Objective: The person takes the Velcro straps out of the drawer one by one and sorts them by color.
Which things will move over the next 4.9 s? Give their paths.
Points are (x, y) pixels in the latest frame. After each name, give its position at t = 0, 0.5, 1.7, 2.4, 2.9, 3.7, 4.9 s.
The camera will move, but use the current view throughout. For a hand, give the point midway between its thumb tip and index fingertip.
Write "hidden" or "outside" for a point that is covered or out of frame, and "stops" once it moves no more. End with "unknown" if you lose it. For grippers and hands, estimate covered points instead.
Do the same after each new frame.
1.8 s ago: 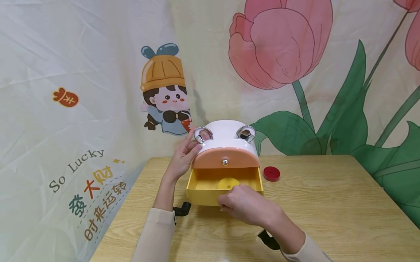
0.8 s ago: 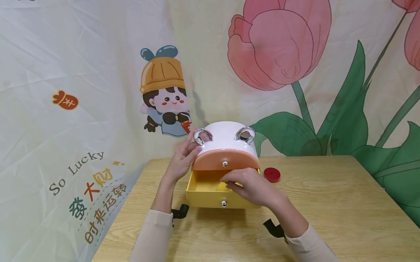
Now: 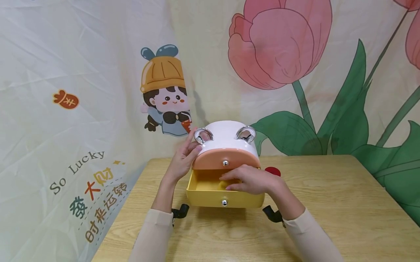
yellow Velcro strap roll: (227, 186) (227, 186) (226, 185) (224, 185) (223, 184) (225, 182) (240, 175)
right hand: (212, 187) (213, 188) (214, 188) (212, 187) (212, 185) (215, 182) (231, 177)

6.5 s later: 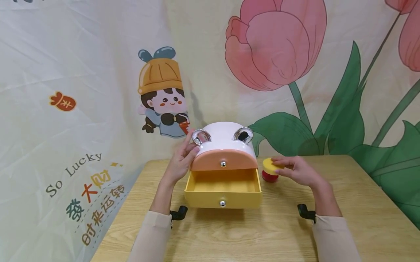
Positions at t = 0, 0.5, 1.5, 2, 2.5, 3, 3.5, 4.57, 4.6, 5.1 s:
yellow Velcro strap roll: (274, 166) (270, 174) (277, 174) (277, 178) (276, 183) (275, 188) (274, 189) (273, 185) stops
right hand: (260, 166) (258, 174) (266, 174) (265, 178) (264, 182) (263, 187) (262, 187) (260, 182) (259, 181) (255, 172)

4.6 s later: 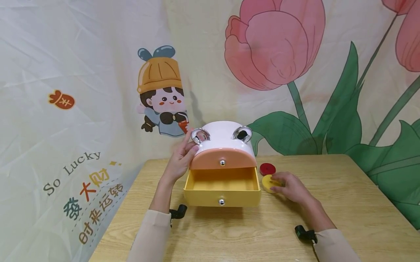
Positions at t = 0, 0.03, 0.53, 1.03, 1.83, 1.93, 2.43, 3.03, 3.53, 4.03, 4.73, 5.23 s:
right hand: (258, 181) (258, 180) (254, 171) (249, 166) (234, 176) (232, 178) (224, 186) (215, 196) (211, 201) stops

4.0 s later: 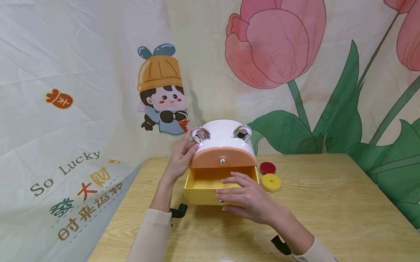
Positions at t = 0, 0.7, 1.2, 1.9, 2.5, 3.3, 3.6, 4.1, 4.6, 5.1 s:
yellow drawer: (222, 189) (222, 189) (222, 188) (222, 184) (223, 181) (223, 179) (223, 178) stops
right hand: (209, 202) (211, 202) (211, 201) (212, 196) (212, 188) (212, 183) stops

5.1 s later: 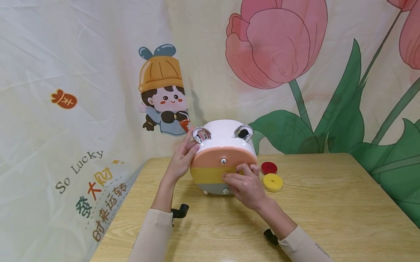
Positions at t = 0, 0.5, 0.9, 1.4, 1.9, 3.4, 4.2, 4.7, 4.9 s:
right hand: (213, 180) (209, 189) (212, 190) (212, 191) (211, 191) (210, 193) (211, 195) stops

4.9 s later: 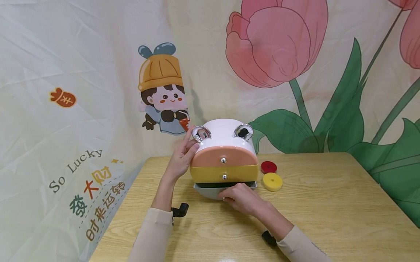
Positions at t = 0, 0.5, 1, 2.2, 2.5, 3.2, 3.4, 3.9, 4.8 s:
gray drawer: (220, 191) (220, 192) (222, 194) (224, 205) stops
right hand: (210, 198) (209, 200) (209, 204) (206, 218) (206, 203) (210, 198) stops

